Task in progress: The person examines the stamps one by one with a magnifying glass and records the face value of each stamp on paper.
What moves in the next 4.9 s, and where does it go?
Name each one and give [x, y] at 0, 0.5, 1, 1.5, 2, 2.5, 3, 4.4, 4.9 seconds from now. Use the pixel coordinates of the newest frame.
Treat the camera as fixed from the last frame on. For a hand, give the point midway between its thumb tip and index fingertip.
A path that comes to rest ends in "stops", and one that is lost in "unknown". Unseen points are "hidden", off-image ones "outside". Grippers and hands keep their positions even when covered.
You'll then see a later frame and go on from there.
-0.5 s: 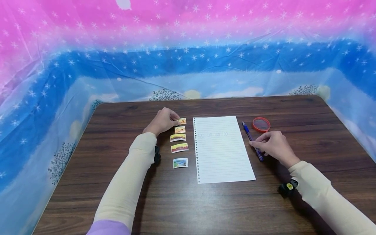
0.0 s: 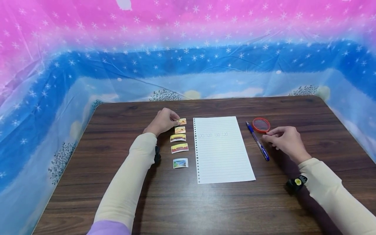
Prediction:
red magnifying glass: [265, 130] [265, 131] [266, 131] [261, 124] [240, 113] [217, 111] [197, 117] [191, 121] [192, 121]
right hand: [258, 136] [262, 138] [263, 139] [258, 132] [238, 122] [216, 119] [199, 124] [194, 128] [194, 127]

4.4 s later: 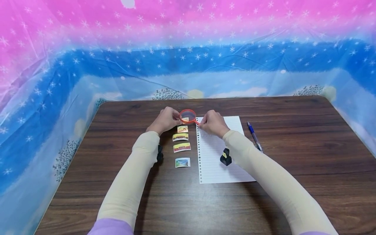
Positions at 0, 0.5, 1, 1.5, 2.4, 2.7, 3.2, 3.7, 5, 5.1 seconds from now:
red magnifying glass: [194, 120] [195, 120] [206, 114] [231, 110] [267, 124] [271, 129] [271, 133] [271, 133] [269, 130] [269, 130]
left hand: [179, 120] [179, 121] [180, 121] [180, 120] [180, 121] [180, 120] [180, 121] [179, 121] [204, 139] [206, 141]
right hand: [196, 127] [197, 126] [207, 121] [231, 119] [264, 132] [268, 137] [268, 140] [268, 141] [255, 136] [253, 137]

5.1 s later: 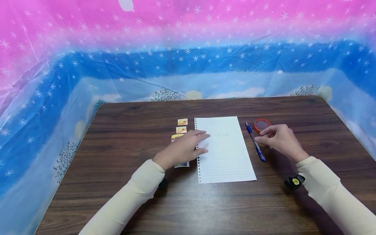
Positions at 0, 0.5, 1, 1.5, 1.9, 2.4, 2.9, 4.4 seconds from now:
blue ballpoint pen: [255, 142] [255, 142] [255, 142] [255, 139] [258, 134] [258, 129] [259, 126] [262, 124]
left hand: [204, 141] [214, 154] [218, 162] unknown
right hand: [251, 137] [247, 140] [248, 142] [249, 140] [251, 135] [251, 130] [251, 127] [254, 124]

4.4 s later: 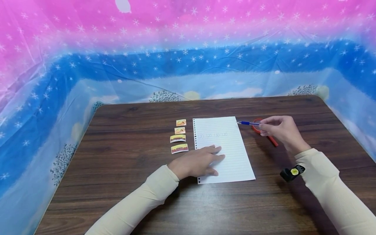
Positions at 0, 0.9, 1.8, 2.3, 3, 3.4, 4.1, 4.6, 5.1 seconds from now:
blue ballpoint pen: [260, 124] [262, 120] [265, 118] [264, 118] [257, 122] [254, 124] stops
right hand: [253, 124] [254, 118] [250, 117] [246, 119] [236, 126] [234, 128] stops

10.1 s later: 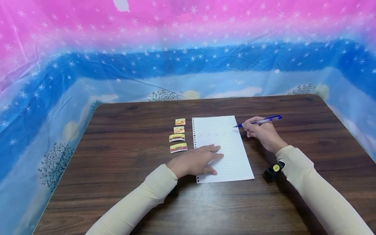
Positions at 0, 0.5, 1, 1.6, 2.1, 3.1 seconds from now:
blue ballpoint pen: [257, 122] [262, 122] [263, 124] [262, 126] [261, 128] [254, 138]
left hand: [215, 162] [213, 161] [209, 161] [200, 163] [194, 164] [184, 164]
right hand: [237, 124] [242, 122] [248, 122] [251, 124] [252, 126] [249, 140]

